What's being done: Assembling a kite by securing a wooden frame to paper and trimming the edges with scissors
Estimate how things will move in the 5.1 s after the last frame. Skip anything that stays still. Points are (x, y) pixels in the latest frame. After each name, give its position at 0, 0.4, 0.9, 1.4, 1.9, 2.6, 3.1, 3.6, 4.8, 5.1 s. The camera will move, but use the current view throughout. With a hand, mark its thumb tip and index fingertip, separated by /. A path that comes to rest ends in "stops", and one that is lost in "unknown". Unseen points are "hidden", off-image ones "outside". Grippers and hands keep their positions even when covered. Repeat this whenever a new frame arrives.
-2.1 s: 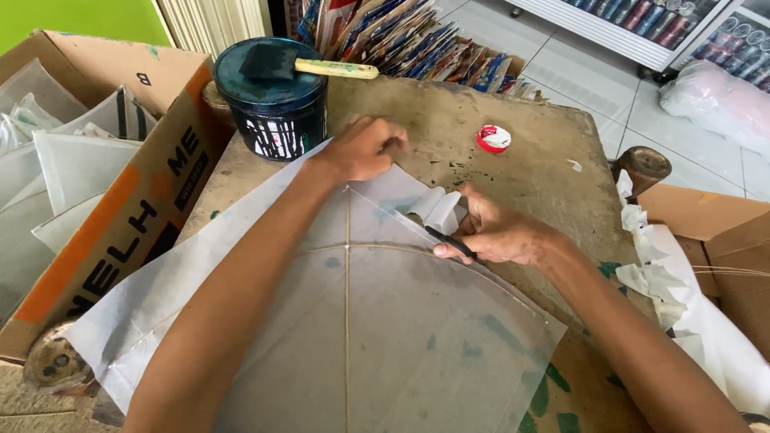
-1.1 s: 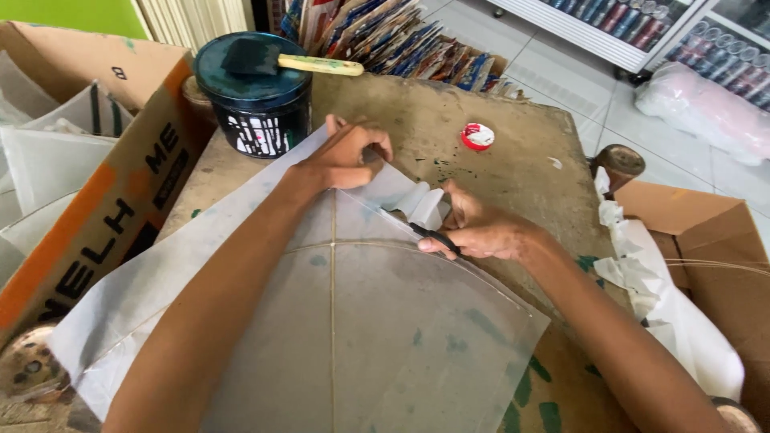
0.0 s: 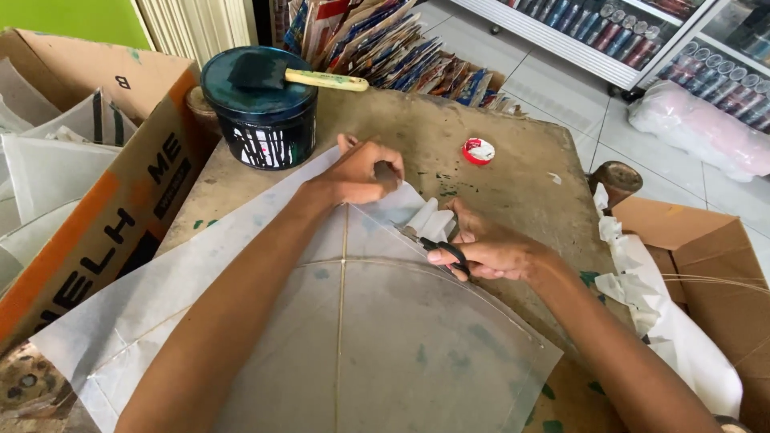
black-handled scissors: (430, 245) (425, 243) (419, 238) (418, 239) (418, 239) (412, 234) (409, 234) (407, 231) (399, 224) (399, 225)
right hand: (425, 260)/(435, 217) (420, 257)/(429, 218) (417, 253)/(423, 216) (416, 256)/(423, 219) (418, 258)/(426, 221) (413, 252)/(422, 216) (409, 252)/(418, 214) (407, 249)/(416, 210) (398, 241)/(409, 204) (399, 244)/(410, 205)

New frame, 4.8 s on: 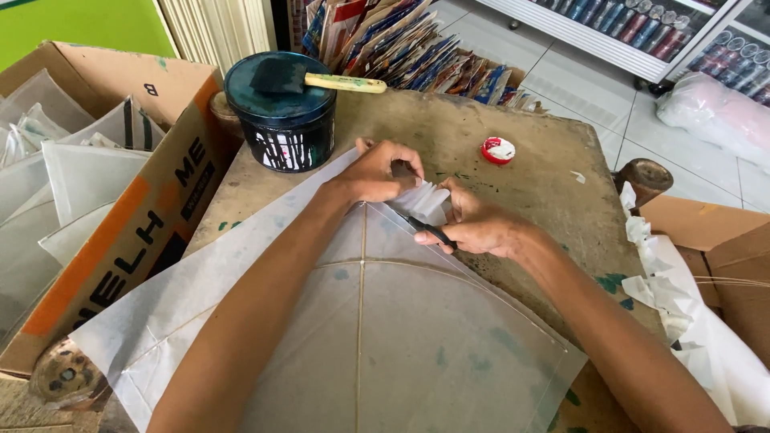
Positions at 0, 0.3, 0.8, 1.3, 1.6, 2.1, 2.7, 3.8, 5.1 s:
black-handled scissors: (417, 225) (418, 226) (417, 224) (413, 220) (412, 220) (410, 218) (407, 214) (399, 209) (394, 200)
left hand: (415, 183)/(423, 180) (417, 182)/(423, 180) (418, 183)/(424, 181) (402, 170)/(418, 170) (401, 169)/(418, 166) (400, 171)/(418, 162) (400, 171)/(419, 160) (400, 170)/(416, 158) (385, 153)/(394, 151)
right hand: (417, 241)/(427, 204) (417, 245)/(428, 205) (414, 242)/(427, 203) (412, 239)/(423, 202) (407, 239)/(419, 202) (405, 237)/(416, 201) (402, 233)/(413, 200) (390, 227)/(402, 190) (386, 215)/(398, 184)

